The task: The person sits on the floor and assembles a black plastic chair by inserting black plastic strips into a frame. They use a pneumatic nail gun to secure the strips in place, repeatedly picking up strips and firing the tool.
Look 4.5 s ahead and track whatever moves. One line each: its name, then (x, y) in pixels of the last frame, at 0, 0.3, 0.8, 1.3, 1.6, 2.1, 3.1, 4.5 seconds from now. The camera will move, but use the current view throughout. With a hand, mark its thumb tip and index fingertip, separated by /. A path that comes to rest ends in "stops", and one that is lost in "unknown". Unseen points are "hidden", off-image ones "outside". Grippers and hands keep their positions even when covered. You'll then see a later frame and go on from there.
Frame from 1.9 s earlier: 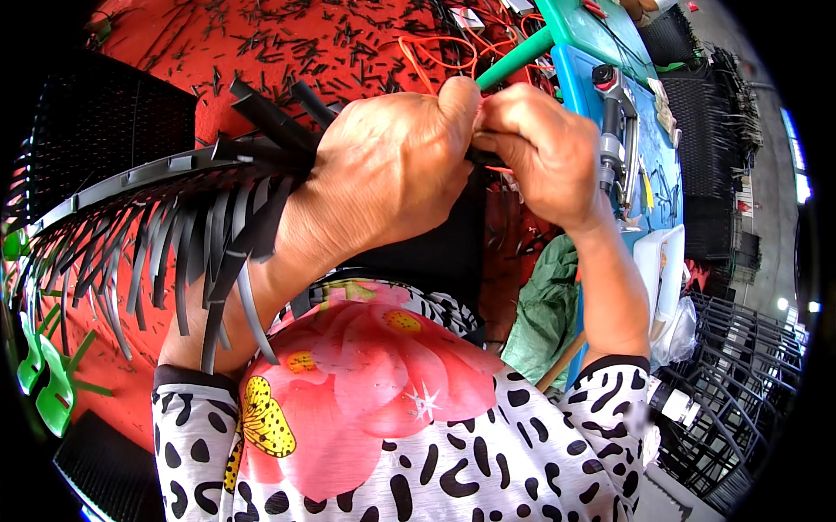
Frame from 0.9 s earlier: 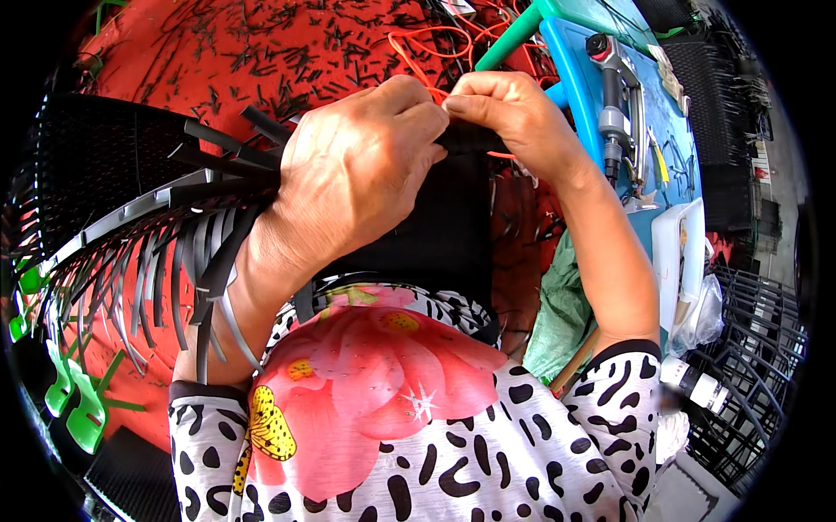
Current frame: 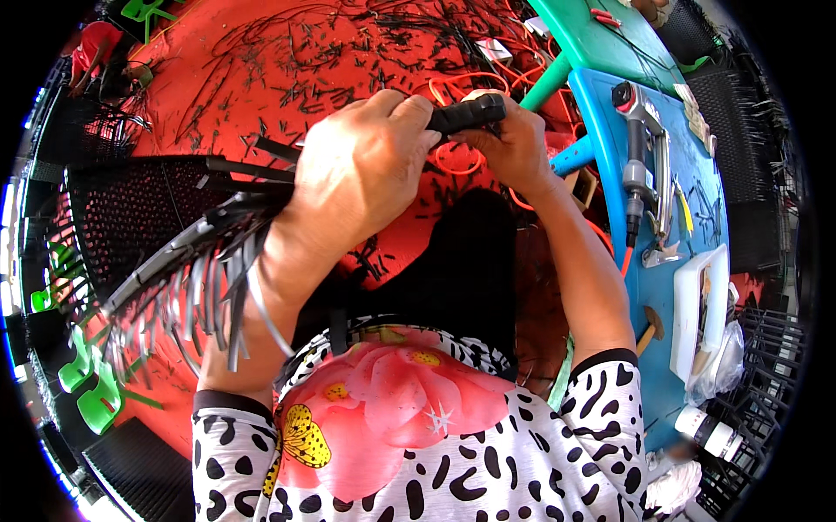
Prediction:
black woven chair frame with loose strip ends: (229, 215) (242, 212) (293, 195) (274, 217) (272, 220) (279, 220) (284, 221) (240, 182)
gray pneumatic nail gun: (643, 150) (643, 150) (643, 145) (637, 139) (654, 141) (599, 233) (562, 248) (633, 124)
left hand: (421, 134)/(422, 110) (446, 117)/(442, 103) (458, 147)/(454, 134) (456, 164)/(459, 141) (458, 169)/(461, 150) (460, 170)/(457, 159) (455, 174)/(457, 165) (389, 171)/(406, 143)
right hand: (450, 136)/(465, 105) (461, 118)/(471, 95) (600, 111)/(632, 103) (621, 132)/(635, 141) (629, 146)/(643, 150) (582, 317)/(586, 307) (556, 320)/(559, 316) (649, 132)/(671, 134)

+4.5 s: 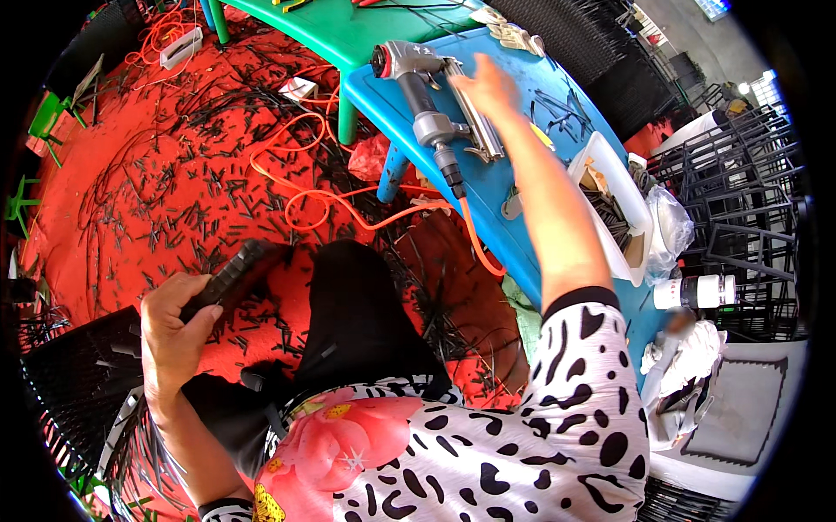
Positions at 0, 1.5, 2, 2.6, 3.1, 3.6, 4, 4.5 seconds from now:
black woven chair frame with loose strip ends: (131, 391) (139, 394) (141, 398) (136, 413) (135, 407) (138, 398) (148, 401) (155, 411)
yellow-handled cutting pliers: (539, 134) (272, 247) (265, 247) (364, 234) (466, 225) stops
left hand: (213, 314)/(210, 284) (222, 291)/(183, 234) (222, 293)/(185, 235) (160, 299)/(147, 235) (161, 287)/(146, 235) (208, 286)/(198, 269) (243, 299)/(236, 290) (250, 306)/(237, 304)
right hand: (449, 85)/(476, 69) (313, 247)/(281, 211) (299, 232)/(280, 211) (429, 135)/(442, 105) (236, 293)/(239, 284) (227, 272)/(241, 283) (240, 264)/(247, 279) (242, 306)/(264, 323)

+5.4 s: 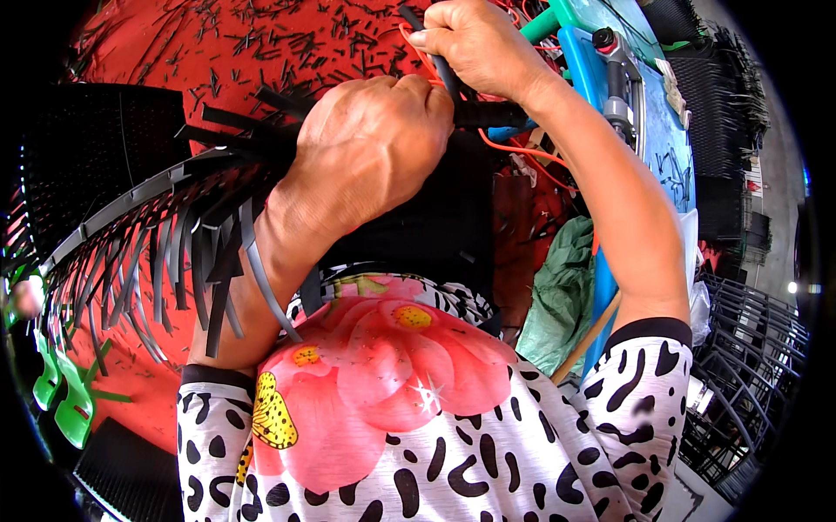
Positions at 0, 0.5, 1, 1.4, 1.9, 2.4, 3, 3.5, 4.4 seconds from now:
black woven chair frame with loose strip ends: (216, 163) (212, 157) (206, 161) (202, 162) (199, 170) (198, 164) (190, 169) (205, 164) (214, 166)
left hand: (430, 124)/(426, 105) (409, 111)/(454, 83) (406, 115)/(452, 83) (401, 114)/(453, 84) (413, 121)/(457, 93) (416, 113)/(455, 89) (417, 126)/(429, 99) (423, 130)/(425, 106) (419, 122)/(433, 94)
right hand: (413, 36)/(441, 46) (408, 55)/(420, 58) (449, 57)/(430, 58) (435, 76)/(420, 72) (440, 100)/(416, 95) (454, 140)/(467, 107) (458, 121)/(480, 116) (432, 86)/(447, 81) (463, 123)/(485, 93)

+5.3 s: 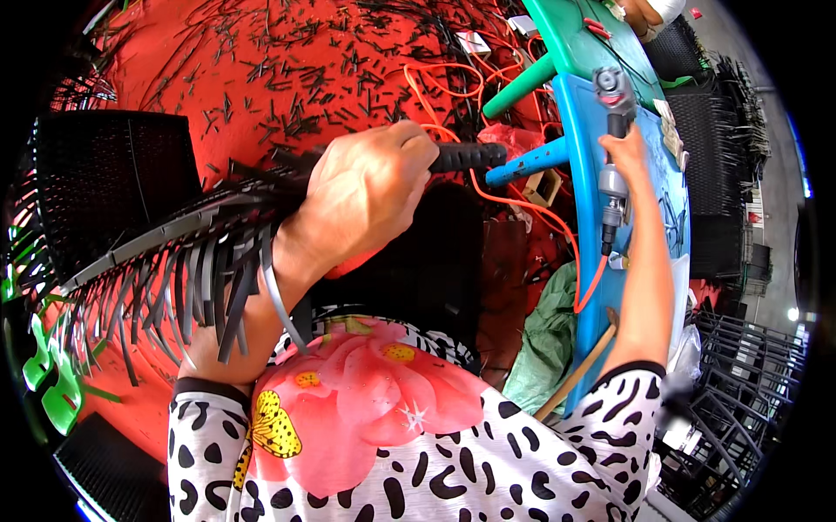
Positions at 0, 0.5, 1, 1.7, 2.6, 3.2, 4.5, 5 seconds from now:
black woven chair frame with loose strip ends: (216, 215) (218, 214) (230, 210) (241, 222) (213, 236) (228, 221) (177, 232) (189, 236)
gray pneumatic nail gun: (615, 137) (588, 241) (539, 277) (543, 280) (639, 216) (615, 123) (601, 144) (601, 144)
yellow-handled cutting pliers: (645, 239) (645, 239) (645, 239) (645, 239) (645, 239) (645, 239) (466, 188) (590, 168)
left hand: (413, 175)/(422, 155) (414, 176)/(427, 160) (422, 182)/(427, 169) (423, 188)/(433, 175) (398, 207)/(414, 182) (364, 230)/(385, 195) (377, 195)/(415, 159) (381, 182)/(406, 118)
right hand: (601, 134)/(614, 133) (564, 313)/(562, 278) (513, 354)/(516, 279) (519, 346)/(520, 289) (641, 225)/(638, 212) (589, 126)/(617, 122) (470, 201)/(492, 162) (569, 165)/(591, 149)

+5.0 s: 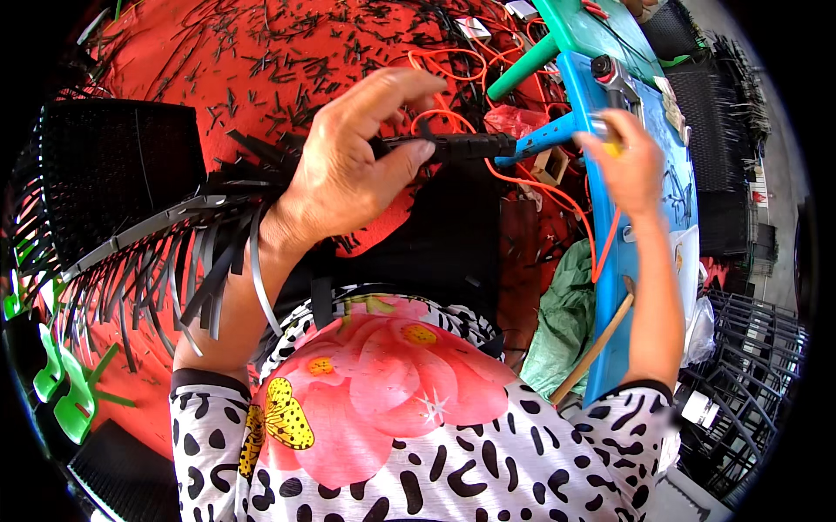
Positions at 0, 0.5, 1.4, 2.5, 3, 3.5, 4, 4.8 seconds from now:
black woven chair frame with loose strip ends: (216, 204) (205, 201) (213, 210) (223, 177) (220, 173) (214, 178) (219, 193) (207, 188)
yellow-handled cutting pliers: (606, 138) (655, 217) stops
left hand: (415, 148)/(439, 86) (416, 106)/(420, 59) (423, 158)/(421, 153) (415, 151)/(416, 129) (404, 143)/(435, 117) (402, 146)/(434, 119) (403, 160)/(439, 135) (393, 158)/(425, 98)
right hand: (584, 138)/(603, 124) (517, 165)/(531, 126) (457, 159)/(457, 155) (414, 51)/(427, 70) (402, 87)/(419, 100) (439, 110)/(422, 108) (444, 136)/(418, 136) (439, 173)/(435, 164)

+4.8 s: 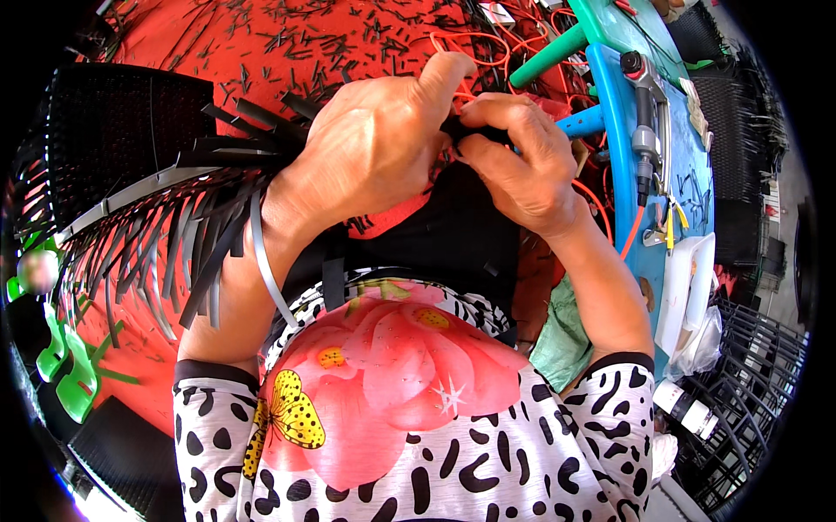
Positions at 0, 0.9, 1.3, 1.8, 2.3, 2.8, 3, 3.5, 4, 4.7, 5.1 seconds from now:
black woven chair frame with loose strip ends: (216, 163) (227, 187) (228, 197) (230, 182) (241, 149) (275, 145) (254, 158) (252, 146) (252, 148) (266, 150) (256, 155)
gray pneumatic nail gun: (648, 115) (648, 115) (648, 115) (648, 115) (648, 115) (642, 116) (643, 113) (676, 163) (594, 172) (591, 166) (623, 179)
left hand: (418, 137)/(457, 74) (436, 169)/(450, 139) (436, 176)/(458, 154) (433, 161)/(458, 135) (438, 109)/(453, 84) (460, 122)/(473, 96) (463, 115)/(474, 93) (465, 97)/(466, 80) (468, 92)/(466, 84) (456, 97)/(478, 39) (454, 100)/(468, 45)
right hand: (467, 155)/(464, 145) (452, 146)/(453, 138) (448, 150)/(455, 148) (479, 168)/(494, 114) (488, 112)/(500, 86) (629, 98)/(648, 112) (623, 101)/(635, 114) (656, 208)/(656, 197) (575, 256)/(581, 246) (570, 245)/(581, 234) (610, 236)/(610, 228)

